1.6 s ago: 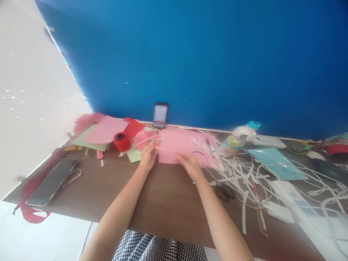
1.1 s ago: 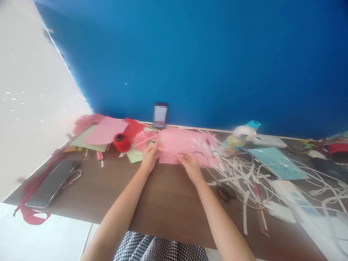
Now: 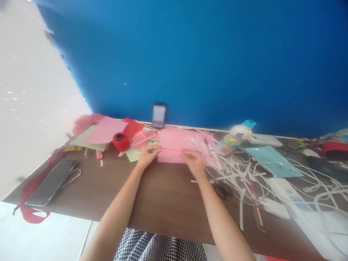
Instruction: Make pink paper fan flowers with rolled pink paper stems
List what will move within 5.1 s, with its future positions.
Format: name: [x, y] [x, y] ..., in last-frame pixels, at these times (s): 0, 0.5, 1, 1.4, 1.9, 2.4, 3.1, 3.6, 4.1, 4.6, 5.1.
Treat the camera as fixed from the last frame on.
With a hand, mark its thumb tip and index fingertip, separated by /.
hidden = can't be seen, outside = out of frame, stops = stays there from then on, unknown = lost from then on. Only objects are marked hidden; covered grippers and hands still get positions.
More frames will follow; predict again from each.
rolled pink paper stem: [171, 150] [171, 150] [171, 152] [171, 153] [171, 152] [171, 152] [172, 153] [170, 154] [169, 155] stops
left hand: [161, 151]/[161, 150] [164, 152]/[164, 149] [163, 153]/[164, 152] [167, 156]/[167, 154] [167, 154]/[167, 153] [167, 154]/[166, 152] [171, 156]/[170, 152] [170, 156]/[168, 147] [168, 153]/[165, 145] [165, 151]/[166, 152] [163, 148]/[164, 152]
right hand: [182, 154]/[182, 154] [181, 154]/[181, 154] [178, 156]/[177, 156] [177, 157]/[176, 157] [177, 156]/[176, 156] [176, 156]/[176, 156] [175, 156]/[174, 155] [173, 156]/[172, 157] [170, 157]/[173, 155] [169, 159]/[172, 157] [168, 160]/[171, 159]

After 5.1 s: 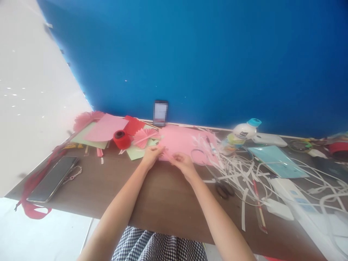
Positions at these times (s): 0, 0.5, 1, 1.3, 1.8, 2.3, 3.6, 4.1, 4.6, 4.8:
left hand: [164, 147]/[165, 151] [164, 146]/[167, 148] [160, 144]/[163, 145] [170, 153]/[171, 149] [168, 149]/[168, 147] [170, 151]/[169, 149] [166, 147]/[166, 148] [171, 153]/[171, 152] [165, 147]/[168, 152] [163, 145]/[167, 147]
right hand: [169, 159]/[172, 158] [170, 158]/[172, 157] [174, 155]/[175, 156] [174, 155]/[175, 156] [175, 153]/[175, 154] [176, 152]/[180, 151] [175, 154]/[177, 151] [175, 155]/[174, 155] [173, 156]/[172, 157] [171, 157]/[171, 158]

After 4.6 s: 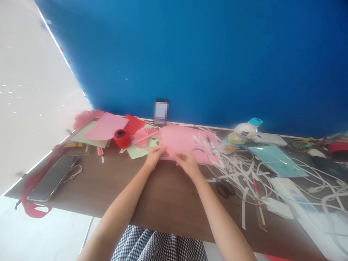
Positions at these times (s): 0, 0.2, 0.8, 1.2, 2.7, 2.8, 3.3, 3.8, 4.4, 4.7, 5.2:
rolled pink paper stem: [170, 153] [169, 152] [171, 152] [172, 152] [169, 151] [169, 151] [170, 153] [173, 160] [168, 151] [168, 151] [170, 151]
left hand: [166, 146]/[169, 151] [164, 145]/[167, 147] [170, 151]/[171, 149] [172, 151]/[174, 153] [168, 151]/[171, 157] [169, 152]/[170, 157] [167, 148]/[170, 154] [165, 146]/[169, 152] [157, 141]/[162, 147] [157, 141]/[162, 147] [169, 149]/[169, 148]

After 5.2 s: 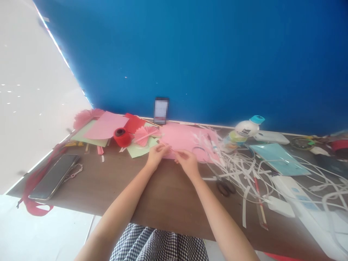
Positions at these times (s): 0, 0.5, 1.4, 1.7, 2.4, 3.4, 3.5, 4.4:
rolled pink paper stem: [171, 150] [169, 148] [169, 148] [169, 148] [170, 154] [171, 166] [171, 166] [170, 156]
left hand: [169, 147]/[169, 147] [173, 153]/[171, 151] [171, 152]/[171, 150] [171, 151]/[171, 152] [169, 148]/[170, 153] [178, 158]/[177, 166] [179, 159]/[178, 166] [165, 145]/[165, 146]
right hand: [175, 152]/[174, 151] [176, 153]/[173, 151] [174, 155]/[170, 150] [173, 155]/[170, 151] [172, 155]/[168, 153] [180, 151]/[180, 149] [180, 151]/[180, 150] [169, 161]/[169, 151]

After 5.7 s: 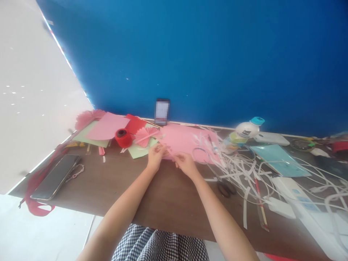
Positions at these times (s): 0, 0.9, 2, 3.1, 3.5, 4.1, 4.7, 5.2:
left hand: [166, 145]/[165, 146] [156, 139]/[158, 142] [171, 150]/[172, 151] [153, 138]/[159, 139] [158, 140]/[162, 139] [168, 147]/[167, 146] [170, 149]/[168, 146] [166, 145]/[170, 146]
right hand: [172, 155]/[173, 160] [175, 156]/[175, 161] [174, 154]/[174, 161] [175, 154]/[176, 160] [176, 155]/[178, 160] [178, 154]/[177, 155] [176, 155]/[176, 153] [175, 154]/[175, 157]

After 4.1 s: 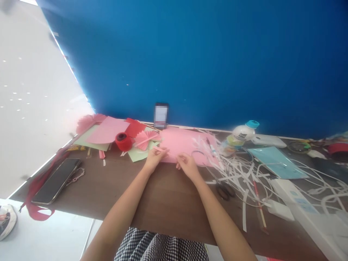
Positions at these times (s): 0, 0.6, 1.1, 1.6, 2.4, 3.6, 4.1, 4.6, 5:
rolled pink paper stem: [168, 154] [168, 154] [169, 155] [167, 152] [170, 155] [169, 160] [169, 161] [169, 162] [167, 159]
thin curled strip of tape: [198, 152] [198, 152] [198, 152] [198, 152] [198, 152] [172, 141] [173, 142] [172, 142] [170, 140]
left hand: [167, 150]/[167, 149] [169, 152]/[167, 149] [165, 148]/[169, 149] [155, 142]/[162, 140] [164, 146]/[169, 148] [164, 147]/[168, 148] [165, 149]/[170, 150] [164, 148]/[170, 150] [162, 146]/[167, 148]
right hand: [177, 157]/[176, 158] [175, 157]/[175, 156] [174, 157]/[174, 160] [176, 156]/[175, 159] [175, 157]/[172, 156] [181, 153]/[180, 149] [182, 153]/[182, 148] [179, 155]/[181, 152] [186, 151]/[186, 151]

